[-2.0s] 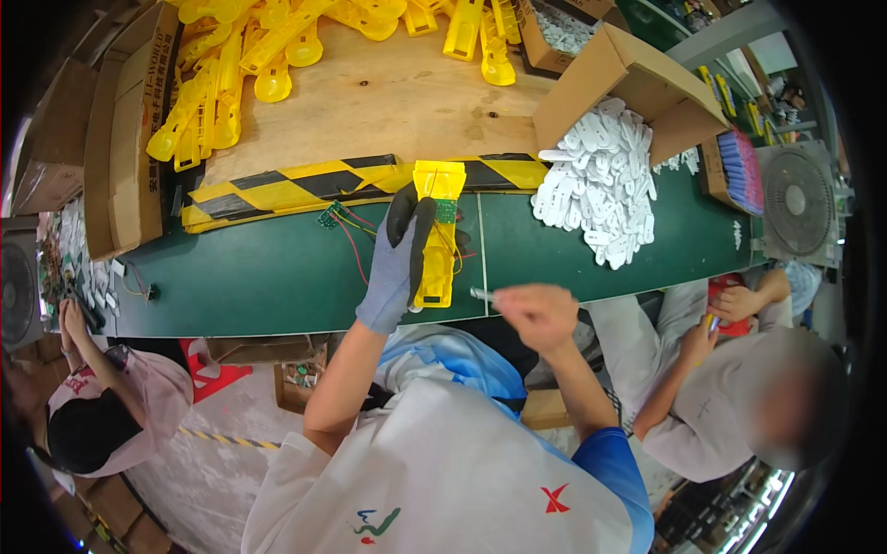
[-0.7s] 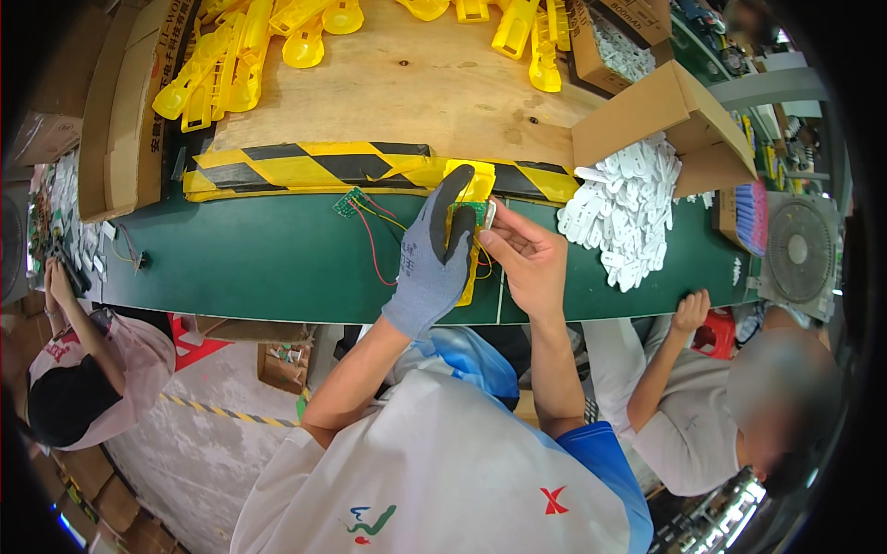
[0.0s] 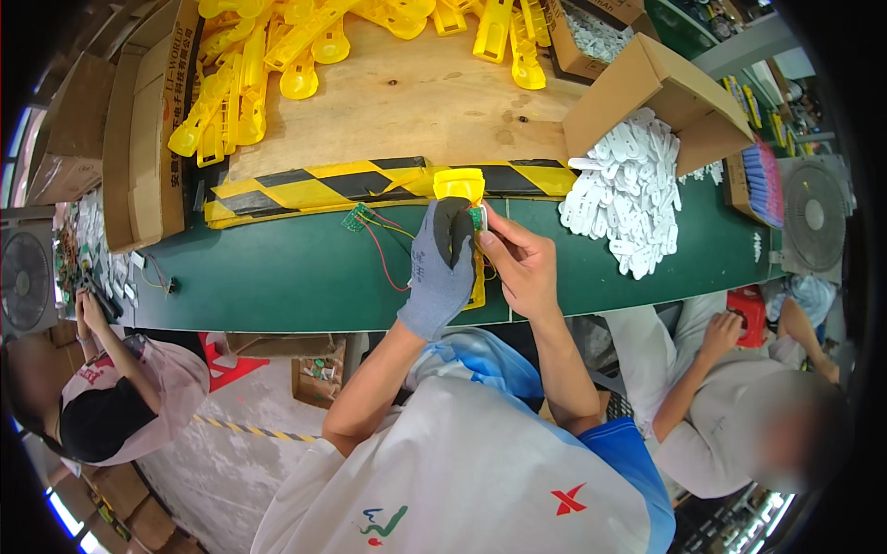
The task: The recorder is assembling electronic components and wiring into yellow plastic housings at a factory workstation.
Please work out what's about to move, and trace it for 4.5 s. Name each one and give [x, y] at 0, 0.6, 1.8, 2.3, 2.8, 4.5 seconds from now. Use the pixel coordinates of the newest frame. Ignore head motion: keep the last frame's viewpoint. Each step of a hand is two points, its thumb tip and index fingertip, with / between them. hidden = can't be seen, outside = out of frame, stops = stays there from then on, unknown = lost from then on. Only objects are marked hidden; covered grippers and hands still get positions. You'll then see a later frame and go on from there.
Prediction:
yellow plastic housing with circuit board: [464, 235] [475, 226] [448, 268] [439, 264] [471, 235] [462, 208]
small white plastic piece: [484, 217] [495, 224] [467, 242] [470, 242] [496, 217] [484, 192]
left hand: [466, 226]/[465, 207] [479, 242]/[478, 211] [418, 258]/[423, 204] [423, 261]/[427, 205] [456, 210]/[420, 151] [456, 190]/[412, 140]
right hand: [482, 238]/[480, 203] [494, 239]/[492, 207] [485, 265]/[469, 261] [486, 266]/[480, 246] [495, 247]/[494, 220] [489, 235]/[484, 206]

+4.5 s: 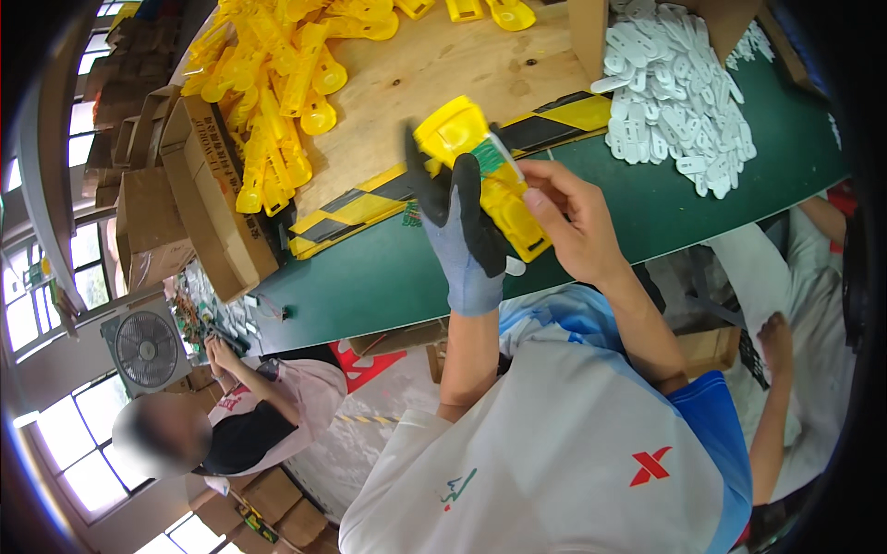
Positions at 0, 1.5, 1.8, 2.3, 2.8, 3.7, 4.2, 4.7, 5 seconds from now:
yellow plastic housing with circuit board: [488, 180] [492, 231] [488, 225] [468, 231] [555, 247] [782, 120] [791, 147] hidden hidden
small white plastic piece: [506, 155] [492, 189] [487, 185] [475, 191] hidden hidden hidden hidden hidden
green circuit board with wires: [412, 216] [412, 216] [412, 216] [412, 216] [412, 216] [418, 212] [418, 202] [376, 192] [400, 216]
left hand: [469, 167]/[416, 135] [459, 235]/[442, 175] [476, 236]/[427, 178] [476, 237]/[412, 192] [520, 235]/[493, 176] [411, 241]/[383, 220] [432, 226]/[410, 214] [383, 216]/[371, 195] [376, 237]/[397, 205]
right hand: [525, 197]/[513, 169] [535, 238]/[540, 226] [523, 238]/[523, 227] [519, 247]/[532, 235] [511, 181]/[567, 167] [779, 139]/[794, 130] [496, 243]/[496, 199] [521, 283]/[528, 258] [581, 251]/[569, 208]

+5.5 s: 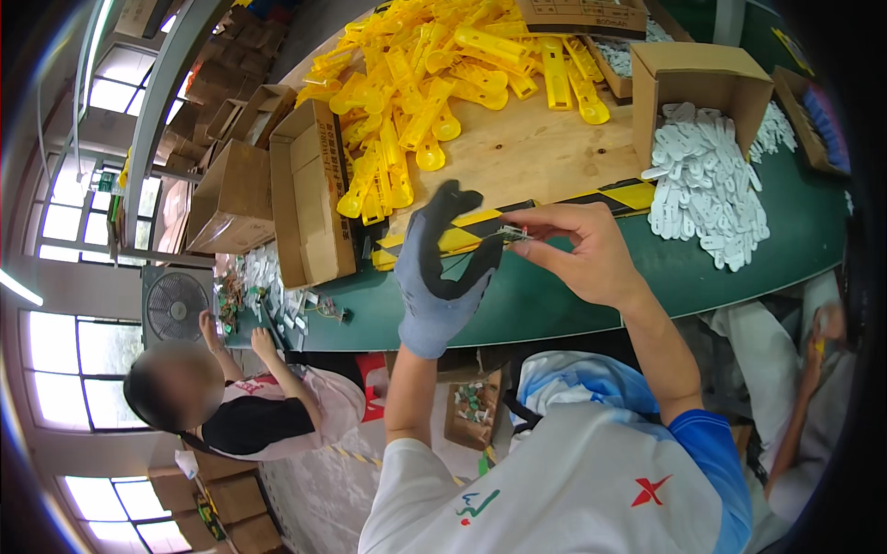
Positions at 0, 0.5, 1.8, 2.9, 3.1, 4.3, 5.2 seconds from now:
green circuit board with wires: [514, 234] [506, 245] [557, 265] [533, 179] [532, 178] [535, 192] [525, 197]
yellow plastic housing: [424, 114] [424, 114] [416, 109] [539, 204] [537, 204] [538, 220] [535, 219]
left hand: [494, 249]/[460, 193] [496, 259]/[486, 239] [434, 135]/[405, 112] [524, 192]/[534, 174] [521, 193]/[532, 177] [538, 199]/[539, 202] [534, 195]/[544, 192]
right hand: [520, 250]/[510, 222] [517, 253]/[516, 235] [574, 270]/[575, 260] [559, 183]/[557, 182] [556, 183]/[556, 184] [553, 199]/[557, 200] [568, 215]/[565, 213]

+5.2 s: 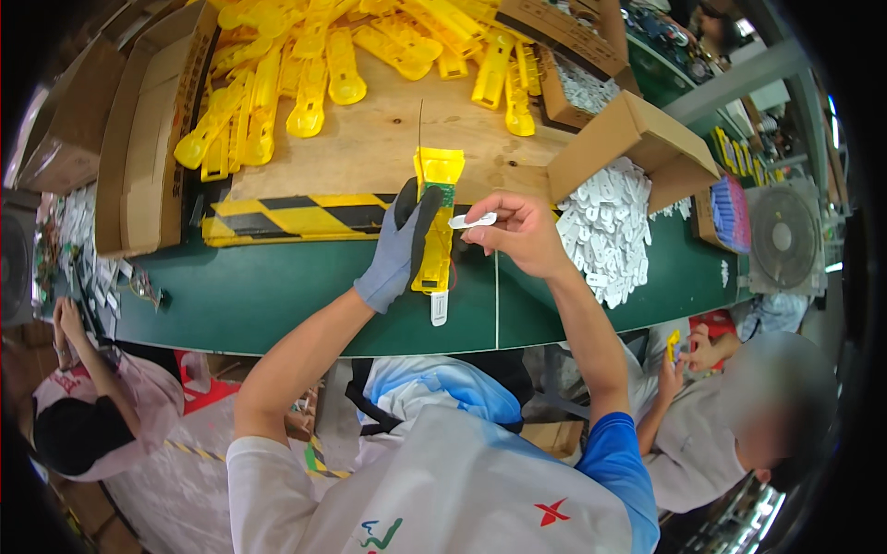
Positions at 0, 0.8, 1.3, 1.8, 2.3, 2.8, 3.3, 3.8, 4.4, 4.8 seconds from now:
green circuit board with wires: [439, 195] [442, 197] [443, 199] [441, 199] [483, 297] [682, 259] [685, 260] hidden hidden hidden
yellow plastic housing: [435, 222] [439, 214] [440, 214] [441, 214] [481, 302] [682, 263] [687, 279] [687, 279] hidden hidden
small white plastic piece: [473, 220] [463, 204] [461, 204] [458, 203] hidden hidden hidden hidden hidden hidden
green circuit board with wires: hidden hidden hidden hidden [134, 297] [173, 273] [468, 281] [525, 240] [490, 202] [515, 172]
green circuit board with wires: hidden hidden hidden hidden hidden hidden [433, 256] [450, 270] [515, 191] [556, 141]
left hand: [435, 191]/[441, 189] [447, 213]/[431, 171] [446, 208]/[443, 192] [449, 207]/[443, 190] [410, 316]/[418, 263] [196, 286]/[176, 272] [451, 261]/[447, 244] [425, 245]/[417, 210] [463, 222]/[453, 224] [458, 276]/[453, 210]
right hand: [473, 226]/[468, 222] [459, 223]/[454, 191] [458, 228]/[460, 189] [460, 223]/[457, 188] [492, 329]/[491, 254] [675, 277]/[682, 265] [529, 292]/[542, 270] [498, 260]/[499, 223] [492, 223]/[480, 171] [515, 183]/[507, 162]

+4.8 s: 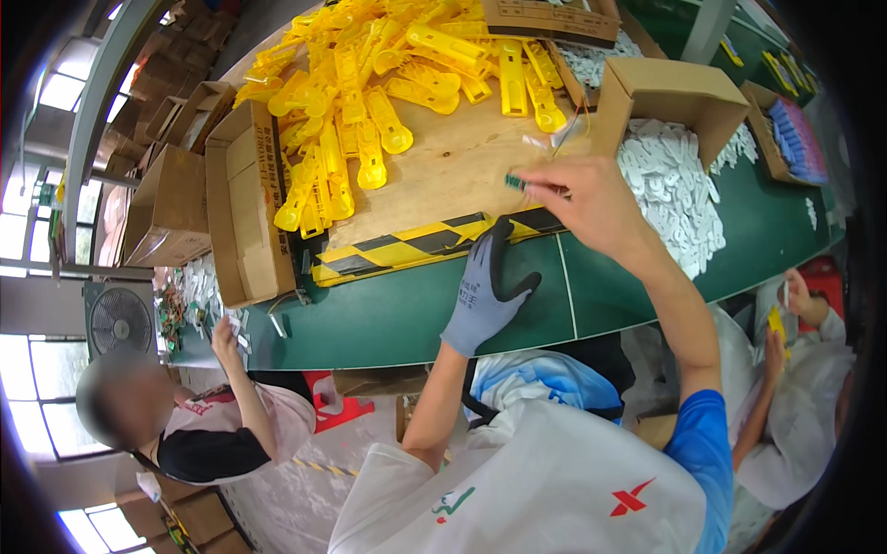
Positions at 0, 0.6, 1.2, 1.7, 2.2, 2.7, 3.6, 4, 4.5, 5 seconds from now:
green circuit board with wires: [516, 181] [513, 174] [540, 142] [519, 177] [514, 243] [490, 225] [498, 209] [476, 242] [504, 291] [453, 254]
green circuit board with wires: [561, 134] [519, 233] [486, 225] [487, 237] [490, 220] [543, 254] stops
left hand: [527, 278]/[505, 221] [506, 254]/[459, 208] [471, 246]/[468, 229] [476, 238]/[478, 230] [415, 241]/[458, 195] [384, 259]/[388, 238] [489, 294]/[479, 254] [404, 291]/[378, 233] [448, 270]/[445, 216] [444, 253]/[450, 236]
right hand: [538, 186]/[527, 169] [530, 183]/[517, 163] [549, 151]/[536, 136] [524, 182]/[509, 165] [518, 243]/[506, 226] [502, 224]/[493, 207] [517, 203]/[505, 188] [501, 232]/[493, 224] [498, 268]/[503, 250] [513, 208]/[508, 197]

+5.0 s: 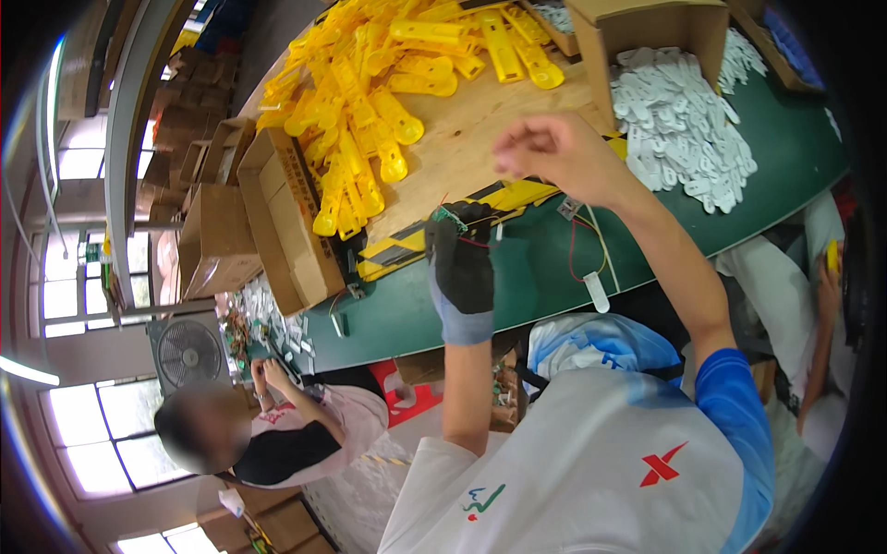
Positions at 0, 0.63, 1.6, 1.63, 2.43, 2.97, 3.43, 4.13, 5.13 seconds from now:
green circuit board with wires: [449, 220] [516, 244] [613, 216] [612, 217] [468, 132] [438, 89] [436, 83] [428, 79] [425, 76]
yellow plastic housing: [389, 148] [389, 148] [382, 151] [383, 154] [459, 163] [439, 117] [440, 110] [447, 102] [445, 101]
left hand: [456, 224]/[459, 207] [530, 263]/[498, 248] [408, 169]/[377, 160] [407, 173]/[374, 164] [397, 131]/[426, 106] [374, 88]/[409, 65] [376, 89]/[416, 70] [421, 90]/[418, 69] [392, 94]/[409, 68]
right hand: [506, 165]/[502, 157] [533, 241]/[524, 230] [620, 207]/[609, 191] [620, 209]/[610, 193] [487, 125]/[476, 112] [455, 80]/[447, 68] [452, 72]/[447, 60] [442, 67]/[439, 51] [440, 64]/[453, 71]

